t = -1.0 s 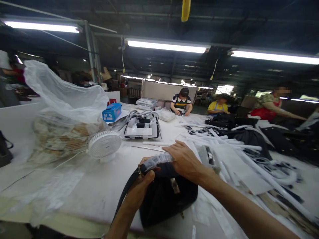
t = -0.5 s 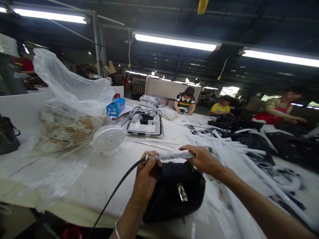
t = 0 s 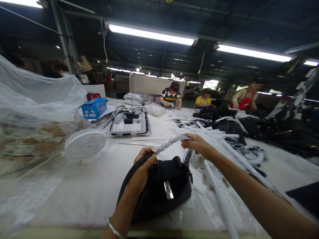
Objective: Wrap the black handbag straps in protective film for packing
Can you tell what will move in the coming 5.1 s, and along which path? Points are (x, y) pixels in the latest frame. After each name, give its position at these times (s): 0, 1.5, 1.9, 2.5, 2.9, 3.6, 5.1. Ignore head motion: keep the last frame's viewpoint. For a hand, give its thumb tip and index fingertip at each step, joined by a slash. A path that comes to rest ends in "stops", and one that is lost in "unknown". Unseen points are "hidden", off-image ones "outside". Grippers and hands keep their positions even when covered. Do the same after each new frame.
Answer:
black handbag with film-wrapped strap: (163, 188) (163, 177) (154, 170) (151, 179) (150, 183) (159, 183) (142, 195)
left hand: (156, 155)/(154, 153) (143, 146)/(142, 149) unknown
right hand: (182, 142)/(180, 141) (183, 163)/(182, 159) (180, 157)/(177, 158) (188, 182)/(186, 172) (189, 176)/(189, 175) (170, 156)/(170, 139) (128, 176)/(122, 170)

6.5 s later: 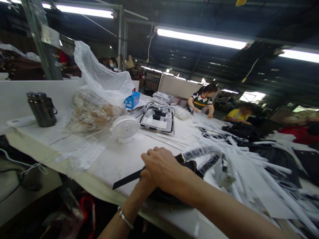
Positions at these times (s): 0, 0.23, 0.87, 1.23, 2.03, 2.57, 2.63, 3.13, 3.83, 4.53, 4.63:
right hand: (149, 167)/(146, 166) (138, 176)/(133, 174) (175, 157)/(172, 153) (189, 159)/(188, 160) (177, 176)/(176, 168) (172, 176)/(170, 174) (171, 175)/(170, 174) (180, 160)/(179, 162) (173, 158)/(172, 160) (173, 162)/(174, 165) (173, 163)/(176, 168)

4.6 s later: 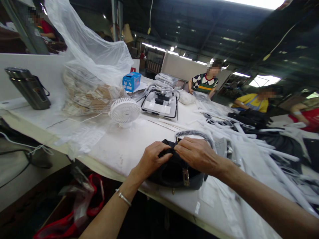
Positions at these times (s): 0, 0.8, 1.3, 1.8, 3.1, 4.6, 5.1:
black handbag with film-wrapped strap: (178, 167) (174, 167) (175, 169) (177, 168) (172, 167) (188, 182) (184, 180)
left hand: (170, 154)/(171, 150) (173, 157)/(173, 153) (174, 160)/(175, 155) (166, 156)/(168, 154) (138, 158)/(132, 161) (196, 150)/(192, 156) (200, 155)/(205, 156)
right hand: (178, 151)/(181, 156) (175, 153)/(176, 156) (179, 154)/(173, 156) (172, 163)/(171, 154) (170, 177)/(168, 160) (220, 159)/(215, 160) (210, 151)/(205, 149)

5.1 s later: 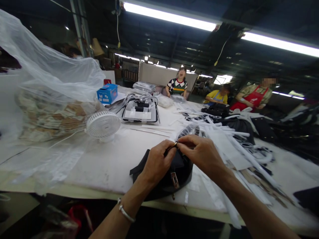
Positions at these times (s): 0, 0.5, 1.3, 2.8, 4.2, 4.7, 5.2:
black handbag with film-wrapped strap: (164, 174) (161, 175) (156, 176) (151, 181) (159, 176) (161, 173) (166, 174)
left hand: (175, 149)/(178, 149) (172, 152)/(176, 148) (161, 144)/(159, 145) (145, 142)/(148, 146) (148, 153)/(146, 145) (150, 147)/(153, 143) (140, 157)/(137, 150)
right hand: (181, 144)/(177, 144) (181, 145)/(180, 148) (170, 145)/(172, 151) (150, 142)/(149, 146) (153, 163)/(154, 169) (191, 136)/(195, 123) (184, 144)/(181, 147)

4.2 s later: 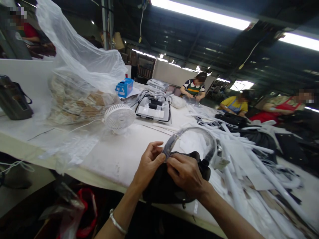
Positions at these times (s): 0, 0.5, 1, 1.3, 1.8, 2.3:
black handbag with film-wrapped strap: (175, 179) (181, 178) (180, 178) (182, 182) (192, 181) (189, 179)
left hand: (165, 152)/(163, 144) (172, 147)/(172, 143) (156, 155)/(152, 147) (225, 163)/(242, 163) (170, 133)/(173, 137) (187, 149)/(187, 147)
right hand: (169, 164)/(169, 171) (216, 143)/(223, 129) (202, 150)/(197, 152) (202, 156)/(196, 155) (208, 156)/(202, 148) (204, 129)/(200, 115)

